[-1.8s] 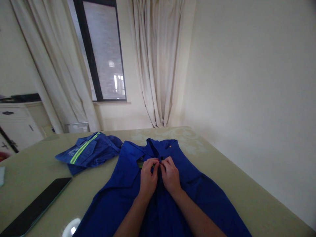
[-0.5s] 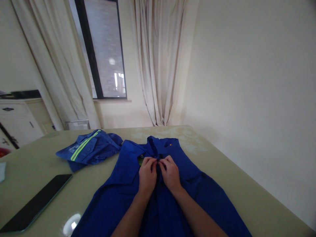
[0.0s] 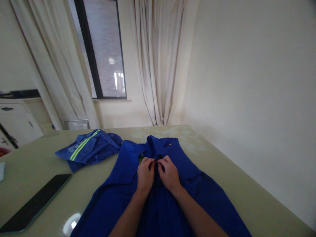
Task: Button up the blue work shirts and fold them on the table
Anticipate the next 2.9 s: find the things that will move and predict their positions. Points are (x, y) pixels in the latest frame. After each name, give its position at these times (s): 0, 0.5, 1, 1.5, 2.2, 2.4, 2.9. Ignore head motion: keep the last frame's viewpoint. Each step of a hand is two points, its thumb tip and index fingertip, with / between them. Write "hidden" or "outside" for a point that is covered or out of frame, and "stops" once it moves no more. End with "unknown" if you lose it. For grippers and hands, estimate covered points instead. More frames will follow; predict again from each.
blue work shirt with reflective stripes: (159, 191) (159, 189) (156, 187) (157, 191) (164, 186) (162, 187) (164, 190)
left hand: (153, 162)/(156, 161) (148, 159)/(151, 155) (124, 160)/(118, 156) (111, 156)/(113, 156) (159, 188)/(165, 177) (160, 181)/(163, 169) (162, 178)/(165, 181)
right hand: (160, 164)/(156, 163) (159, 161)/(158, 154) (170, 162)/(171, 157) (217, 157)/(212, 154) (214, 173)/(214, 168) (221, 171)/(220, 168) (221, 170)/(220, 170)

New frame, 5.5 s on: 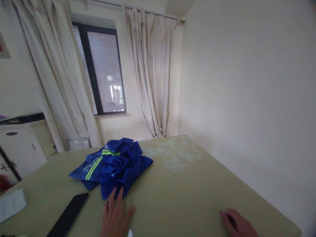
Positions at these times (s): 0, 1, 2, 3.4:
blue work shirt with reflective stripes: (123, 166) hidden (168, 189) hidden

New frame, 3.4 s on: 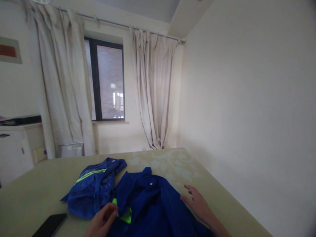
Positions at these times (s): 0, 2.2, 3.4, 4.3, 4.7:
blue work shirt with reflective stripes: hidden (171, 200) (158, 211) (152, 206) (155, 203)
right hand: (183, 194)/(183, 186) (189, 188)/(188, 182) (188, 187)/(187, 180) (180, 174)/(179, 170) (180, 174)/(178, 176)

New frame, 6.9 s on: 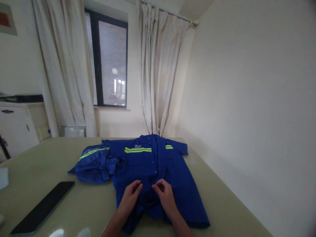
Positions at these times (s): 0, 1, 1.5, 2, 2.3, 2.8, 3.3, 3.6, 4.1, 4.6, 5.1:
blue work shirt with reflective stripes: (154, 176) (155, 178) (154, 179) (155, 179) (155, 179) (155, 179) (155, 179) (155, 180) (155, 180) (156, 183) (155, 184)
left hand: (144, 184)/(145, 184) (147, 188)/(148, 187) (150, 190)/(150, 189) (152, 191)/(150, 192) (151, 191)/(151, 191) (148, 193)/(150, 189) (149, 193)/(150, 189) (150, 194)/(151, 188) (151, 202)/(151, 196) (159, 222)/(165, 223) (154, 232)/(162, 231)
right hand: (152, 184)/(155, 187) (155, 184)/(155, 183) (153, 186)/(151, 188) (153, 187)/(152, 192) (151, 192)/(152, 191) (151, 193)/(151, 194) (152, 195)/(150, 195) (152, 194)/(152, 195) (155, 188)/(155, 190) (157, 186)/(160, 178) (156, 186)/(156, 178)

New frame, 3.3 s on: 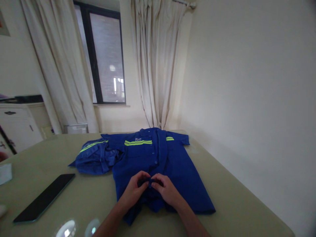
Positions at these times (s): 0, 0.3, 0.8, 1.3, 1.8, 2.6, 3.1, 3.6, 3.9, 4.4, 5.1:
blue work shirt with reflective stripes: (155, 169) (155, 169) (155, 169) (157, 172) (155, 173) (156, 174) (155, 176) (156, 174) (156, 174) (156, 174) (156, 177)
left hand: (149, 182)/(151, 178) (150, 182)/(152, 178) (152, 190)/(152, 185) (160, 208)/(166, 209) (155, 218)/(163, 217) (170, 231)/(168, 228) (152, 199)/(150, 178) (143, 180)/(147, 175) (147, 177)/(150, 178) (150, 183)/(154, 178) (153, 230)/(158, 221)
right hand: (152, 184)/(150, 184) (153, 182)/(153, 183) (155, 176)/(156, 179) (158, 175)/(161, 168) (157, 175)/(157, 167) (156, 181)/(154, 171) (156, 173)/(154, 172) (166, 158)/(164, 158) (159, 167)/(160, 156) (156, 174)/(155, 160) (181, 214)/(173, 205)

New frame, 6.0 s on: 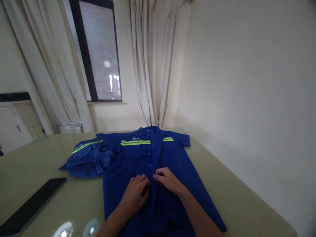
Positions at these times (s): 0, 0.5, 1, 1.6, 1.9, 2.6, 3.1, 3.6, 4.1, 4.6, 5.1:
blue work shirt with reflective stripes: (153, 176) (154, 175) (153, 173) (153, 173) (153, 172) (153, 170) (153, 169) (154, 173) stops
left hand: (146, 187)/(151, 187) (148, 189)/(150, 188) (147, 187)/(154, 183) (145, 191)/(153, 185) (144, 189)/(151, 185) (143, 188)/(149, 185) (146, 190)/(150, 186) (146, 186)/(149, 186) (145, 182)/(148, 184) (145, 183)/(149, 184) (147, 181)/(149, 180)
right hand: (153, 176)/(157, 181) (151, 172)/(157, 180) (152, 170)/(156, 182) (153, 175)/(157, 177) (156, 178)/(153, 177) (148, 185)/(149, 180) (155, 181)/(151, 182) (152, 184)/(151, 181) (151, 178)/(150, 181) (152, 183)/(148, 180) (151, 183)/(149, 182)

